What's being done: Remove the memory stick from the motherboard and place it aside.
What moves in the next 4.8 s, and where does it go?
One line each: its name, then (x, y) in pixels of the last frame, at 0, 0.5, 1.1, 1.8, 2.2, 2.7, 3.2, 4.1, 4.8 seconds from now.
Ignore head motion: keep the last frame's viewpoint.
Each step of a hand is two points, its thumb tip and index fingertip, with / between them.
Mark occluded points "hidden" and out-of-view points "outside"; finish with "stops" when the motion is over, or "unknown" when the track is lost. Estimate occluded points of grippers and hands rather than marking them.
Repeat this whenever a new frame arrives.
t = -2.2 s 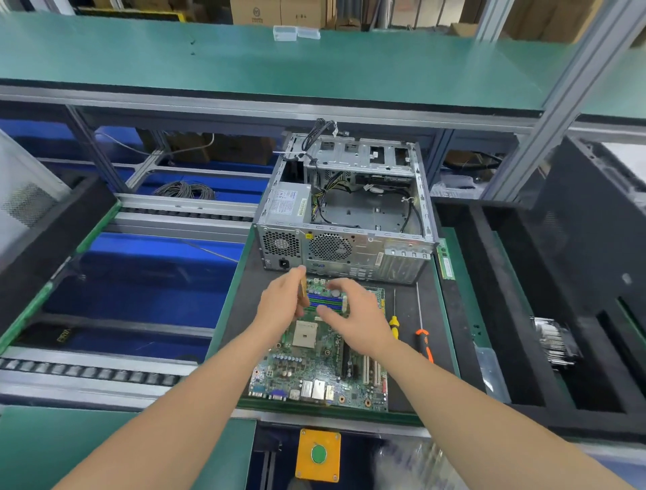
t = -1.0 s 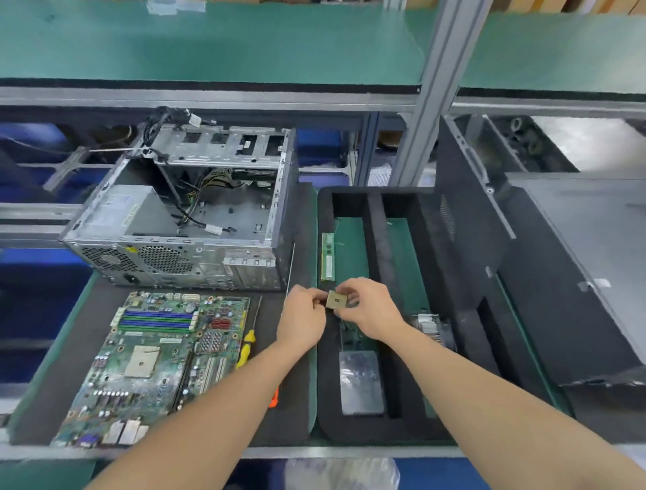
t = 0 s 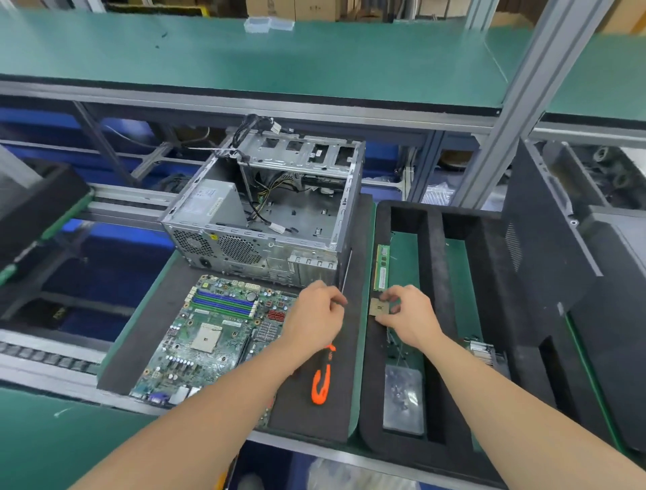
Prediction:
green motherboard: (224, 341) (224, 341) (224, 341) (224, 341) (224, 341) (226, 343) (207, 348) (391, 347) (480, 243)
left hand: (332, 303)/(346, 305) (253, 298)/(268, 301) (202, 318)/(209, 290) (202, 316)/(203, 287) (197, 312)/(192, 284) (176, 309)/(178, 305) (153, 310)/(155, 310) (324, 305)/(324, 303) (438, 252)/(452, 232)
right hand: (379, 319)/(381, 300) (354, 297)/(354, 299) (213, 320)/(243, 297) (210, 346)/(244, 297) (210, 342)/(246, 299) (246, 353)/(265, 327) (250, 353)/(272, 327) (435, 363)/(479, 312) (507, 221)/(532, 158)

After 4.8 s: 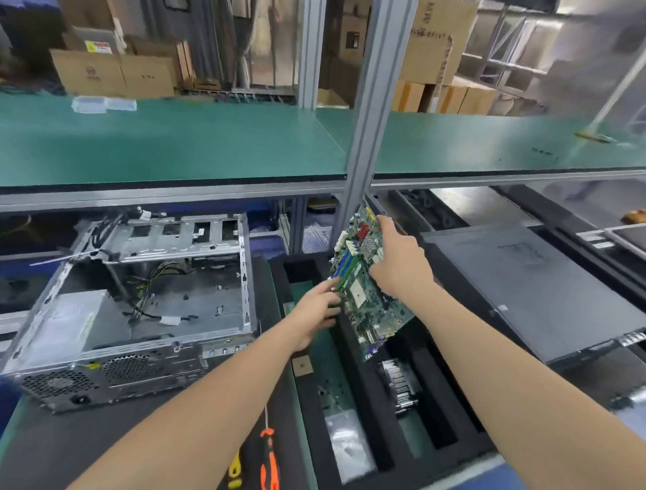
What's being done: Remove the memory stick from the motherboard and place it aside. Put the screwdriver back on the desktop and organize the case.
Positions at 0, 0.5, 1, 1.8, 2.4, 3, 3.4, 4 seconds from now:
green motherboard: (365, 283) (332, 291) (325, 301) (338, 296) (333, 299) stops
yellow-handled screwdriver: (235, 465) (235, 465) hidden hidden (236, 445) (246, 452) outside outside
long orange-handled screwdriver: (268, 432) (268, 432) (268, 432) (268, 432) (265, 430) (251, 463) outside outside
left hand: (338, 300)/(343, 280) (318, 301)/(327, 273) (321, 302)/(330, 275) (309, 326)/(320, 304) (240, 424)/(217, 432) (242, 455)/(249, 449) outside outside
right hand: (380, 266)/(381, 218) (342, 278)/(350, 241) (337, 285)/(345, 254) (319, 291)/(321, 270) (263, 432)/(277, 433) (249, 465)/(257, 453) outside outside

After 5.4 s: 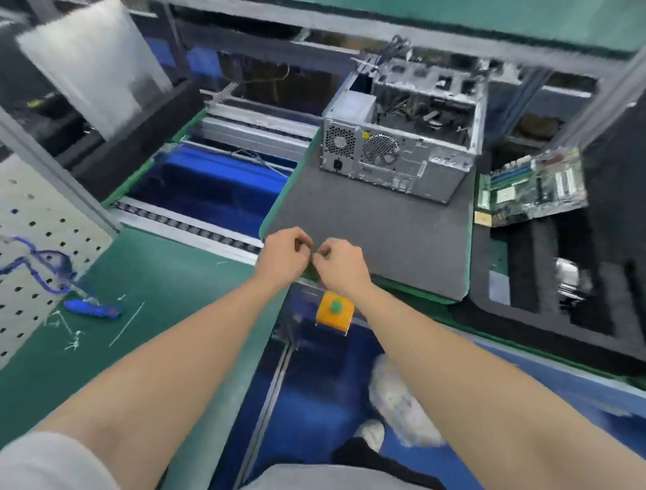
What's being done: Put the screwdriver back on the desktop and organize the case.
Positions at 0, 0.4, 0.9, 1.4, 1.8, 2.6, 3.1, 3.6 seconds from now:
open metal computer case: (406, 126) (406, 126) (401, 120) (396, 126) (397, 145) (383, 145) stops
left hand: (301, 249)/(312, 248) (379, 169)/(386, 151) (397, 157)/(387, 140) (389, 163)/(380, 145) (390, 192)/(378, 172) (341, 270)/(344, 262) (331, 308)/(330, 298) (335, 307)/(329, 296)
right hand: (319, 254)/(316, 259) (419, 164)/(418, 159) (407, 165)/(429, 153) (399, 177)/(421, 167) (400, 206)/(423, 195) (370, 237)/(375, 236) (334, 305)/(350, 299) (335, 308)/(350, 301)

